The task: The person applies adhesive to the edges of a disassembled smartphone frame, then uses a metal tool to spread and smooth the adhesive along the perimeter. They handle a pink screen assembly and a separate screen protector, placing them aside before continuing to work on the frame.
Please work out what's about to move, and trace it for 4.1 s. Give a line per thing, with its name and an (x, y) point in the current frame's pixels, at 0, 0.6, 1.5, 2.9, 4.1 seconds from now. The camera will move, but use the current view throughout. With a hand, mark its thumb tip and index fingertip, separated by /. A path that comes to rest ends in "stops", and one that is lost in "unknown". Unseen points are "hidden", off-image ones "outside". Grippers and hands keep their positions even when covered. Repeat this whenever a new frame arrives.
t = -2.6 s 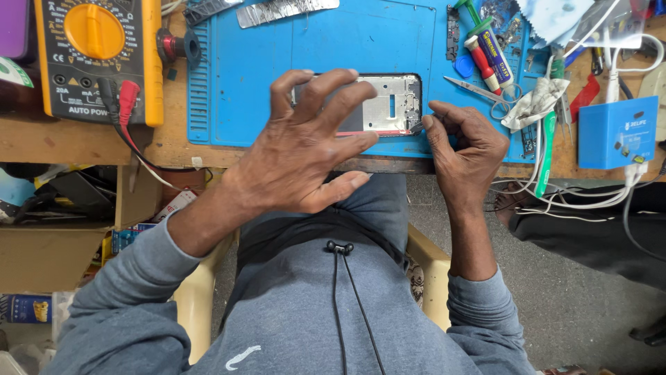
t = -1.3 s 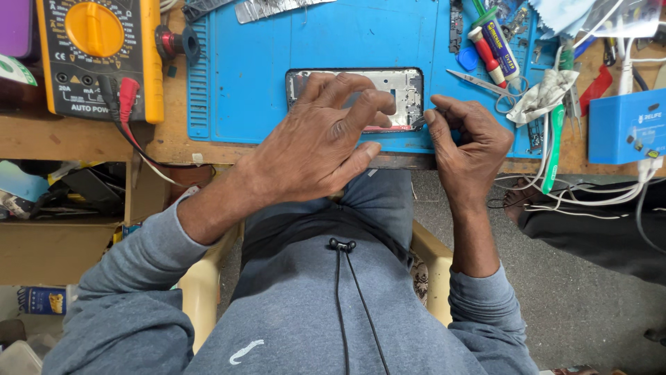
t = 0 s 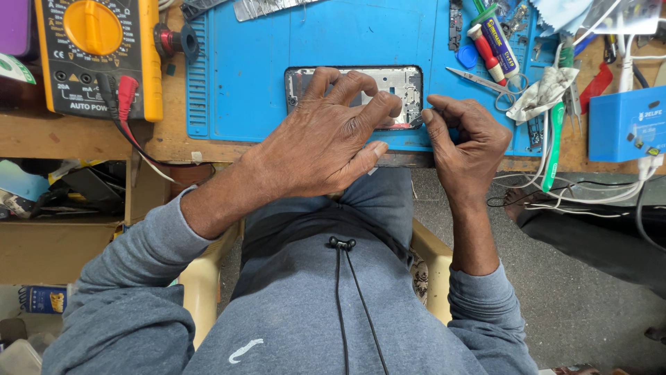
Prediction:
small metal blade: (418, 119) (417, 115) (409, 115) (384, 122) hidden
red adhesive tape backing strip: (389, 126) (389, 126) (394, 129) (345, 145) hidden
left hand: (381, 152)/(390, 113) (381, 150)/(391, 107) (389, 118)/(396, 110) (354, 118)/(363, 106) (99, 253)/(100, 245)
right hand: (424, 111)/(434, 99) (421, 108)/(430, 96) (413, 109)/(419, 98) (388, 120)/(397, 109) (328, 120)/(332, 118)

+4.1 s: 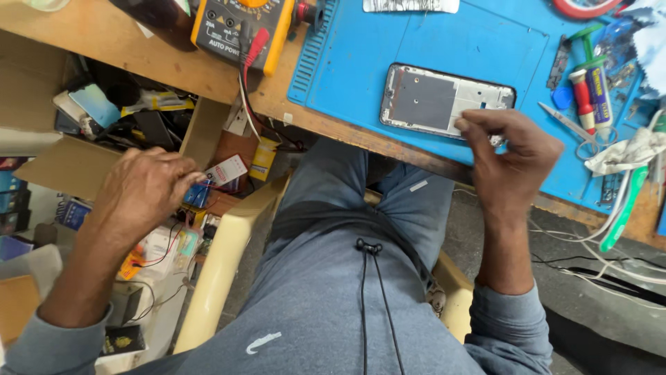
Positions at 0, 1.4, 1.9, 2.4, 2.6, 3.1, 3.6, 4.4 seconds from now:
left hand: (196, 185)/(196, 178) (315, 153)/(313, 122) (318, 153)/(317, 118) stops
right hand: (463, 118)/(468, 117) (396, 141)/(394, 135) (397, 139)/(395, 133) (398, 138)/(397, 132) stops

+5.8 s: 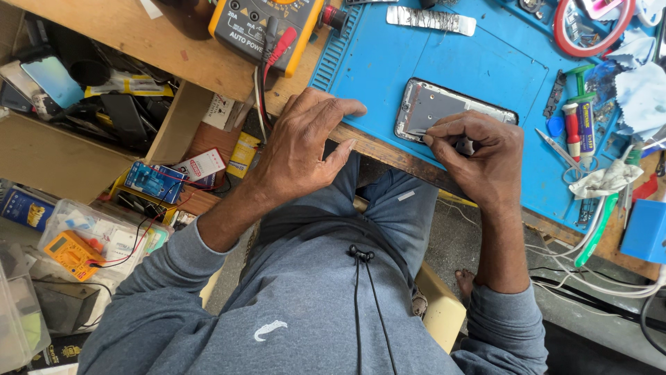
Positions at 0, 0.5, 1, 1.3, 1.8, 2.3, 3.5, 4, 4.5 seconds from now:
small metal blade: (417, 132) (417, 132) (417, 132) (417, 132) (418, 130) (424, 130) (437, 127) stops
left hand: (349, 147)/(359, 110) (349, 147)/(359, 110) (348, 146)/(358, 109) (348, 146)/(358, 110) (350, 146)/(360, 110) (357, 146)/(369, 109) (369, 142)/(382, 104) (370, 141)/(384, 105) (377, 142)/(392, 104)
right hand: (431, 138)/(432, 132) (432, 137)/(432, 132) (430, 139)/(431, 133) (430, 139)/(431, 132) (431, 138)/(433, 132) (438, 133)/(442, 131) (449, 134)/(453, 130) (450, 132)/(455, 129) (453, 127)/(458, 125)

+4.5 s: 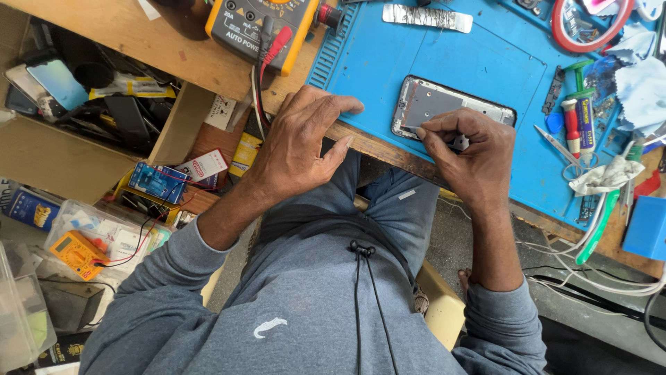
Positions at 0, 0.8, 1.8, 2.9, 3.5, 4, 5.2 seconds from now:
small metal blade: (410, 128) (413, 128) (411, 137) (401, 136) (543, 162) stops
left hand: (346, 144)/(357, 108) (387, 124)/(388, 115) (398, 120)/(398, 117) (368, 37)/(395, 26) (318, 91)/(352, 61) (335, 107)/(350, 83) (404, 103)/(414, 56)
right hand: (423, 130)/(428, 127) (427, 130)/(432, 126) (421, 138)/(427, 135) (419, 141)/(424, 136) (552, 188)/(570, 170) (629, 76)/(651, 56) outside

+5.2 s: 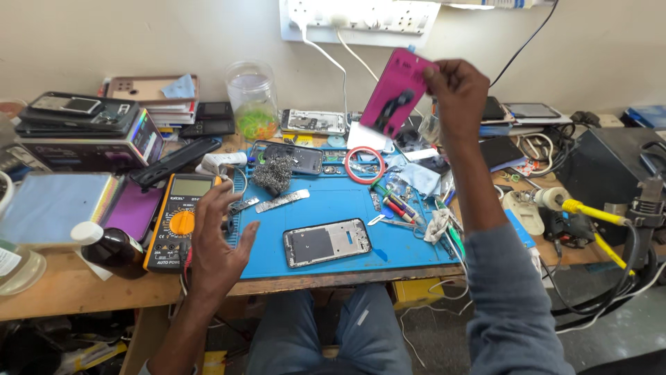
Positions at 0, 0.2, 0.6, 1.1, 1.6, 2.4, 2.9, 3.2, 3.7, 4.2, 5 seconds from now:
smartphone frame: (327, 242) (327, 242) (327, 242) (327, 242) (327, 242) (330, 241) (321, 221) (319, 214) (323, 211) (323, 207) (344, 216)
pink-backed screen assembly: (396, 93) (374, 160) (365, 214) (406, 313) (400, 310) (428, 197) (410, 208) (408, 205) (382, 205) (367, 218) (384, 210)
left hand: (256, 225)/(241, 202) (316, 215)/(312, 181) (348, 240)/(349, 227) (377, 331)/(376, 320) (372, 329)/(372, 324) (291, 271)/(281, 209) (287, 229)/(283, 190) (263, 219)/(304, 191) (274, 208)/(311, 186) (275, 211)/(309, 185) (317, 227)/(323, 190)
right hand: (425, 68)/(427, 69) (408, 120)/(410, 117) (388, 245)/(376, 227) (425, 364)/(390, 328) outside/(387, 323) (434, 235)/(409, 211) (420, 243)/(394, 221) (399, 247)/(396, 219) (379, 264)/(402, 201) (378, 275)/(398, 205) (378, 279)/(378, 215)

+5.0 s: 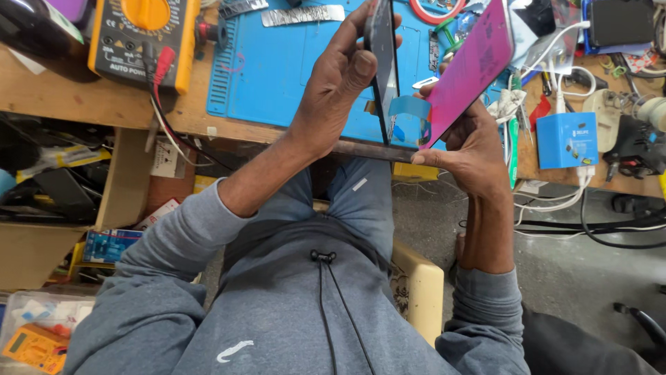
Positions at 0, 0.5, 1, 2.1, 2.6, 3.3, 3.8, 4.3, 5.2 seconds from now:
smartphone frame: (383, 68) (393, 75) (401, 74) (408, 79) (410, 78) (386, 61) (382, 73) (384, 73) (409, 38)
pink-backed screen assembly: (466, 73) (464, 76) (454, 76) (451, 83) (443, 83) (392, 64) (389, 74) (391, 74) (415, 35)
left hand: (363, 74)/(379, 13) (377, 88)/(385, 21) (385, 109)/(393, 29) (389, 130)/(395, 42) (391, 127)/(396, 40) (371, 21)/(393, 14) (369, 28)/(386, 28) (377, 30)/(388, 28) (389, 17)/outside
right hand: (412, 161)/(438, 79) (401, 158)/(438, 71) (394, 161)/(436, 73) (393, 168)/(436, 86) (390, 169)/(435, 82) (384, 136)/(394, 74) (383, 138)/(392, 76) (381, 138)/(390, 75) (370, 99)/(438, 46)

